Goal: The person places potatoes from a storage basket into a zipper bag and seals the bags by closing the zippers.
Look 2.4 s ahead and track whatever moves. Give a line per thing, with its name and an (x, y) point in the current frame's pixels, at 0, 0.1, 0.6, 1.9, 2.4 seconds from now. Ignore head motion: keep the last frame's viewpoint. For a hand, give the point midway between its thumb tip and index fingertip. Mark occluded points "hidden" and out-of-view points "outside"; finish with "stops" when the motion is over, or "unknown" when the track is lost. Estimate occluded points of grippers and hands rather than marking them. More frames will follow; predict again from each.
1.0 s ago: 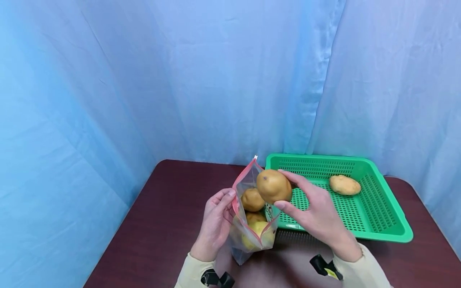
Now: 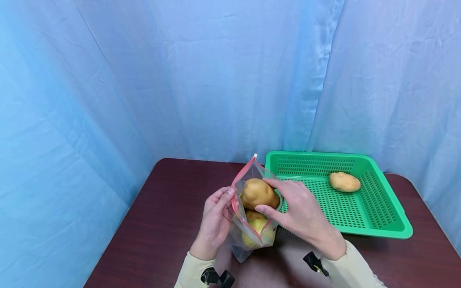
round brown potato: (259, 195) (259, 196) (248, 208) stops
right hand: (264, 193) (263, 194) (265, 192) (285, 187) unknown

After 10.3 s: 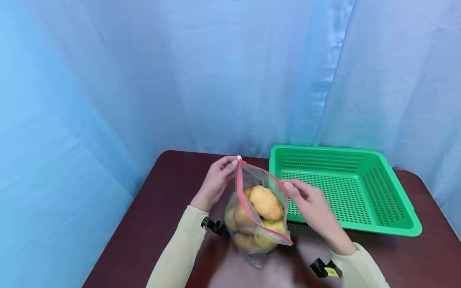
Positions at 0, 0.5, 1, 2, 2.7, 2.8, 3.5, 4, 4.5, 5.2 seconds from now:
clear zipper bag with red seal: (257, 216) (253, 215) (247, 207) (244, 212) (244, 213) (244, 213) (243, 217) stops
pale oblong potato: (266, 203) (261, 201) (244, 189) (240, 192) (247, 201) stops
left hand: (243, 160) (232, 159) (200, 164) (192, 179) (196, 177) stops
right hand: (285, 185) (289, 235) (296, 201) (297, 188) (277, 180) (266, 180) (209, 180) (202, 181) (206, 182) (213, 183)

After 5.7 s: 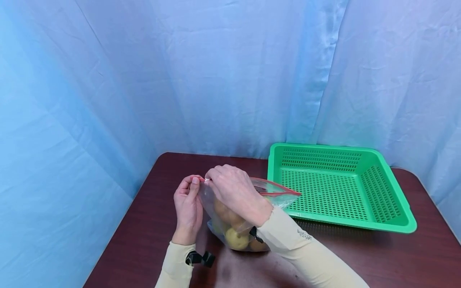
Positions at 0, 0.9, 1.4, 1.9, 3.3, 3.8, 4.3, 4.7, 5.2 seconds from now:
right hand: (212, 180) (228, 183) (234, 186) (240, 188) (254, 189) (256, 190) (261, 191) (264, 191) (267, 192)

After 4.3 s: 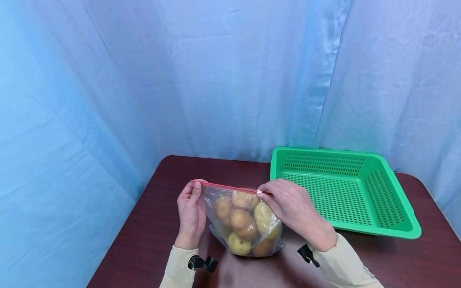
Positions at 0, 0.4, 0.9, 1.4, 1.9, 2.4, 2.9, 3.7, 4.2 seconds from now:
right hand: (263, 194) (266, 195) (269, 195) (274, 196) (280, 198) (284, 198) (290, 200) (297, 201) unknown

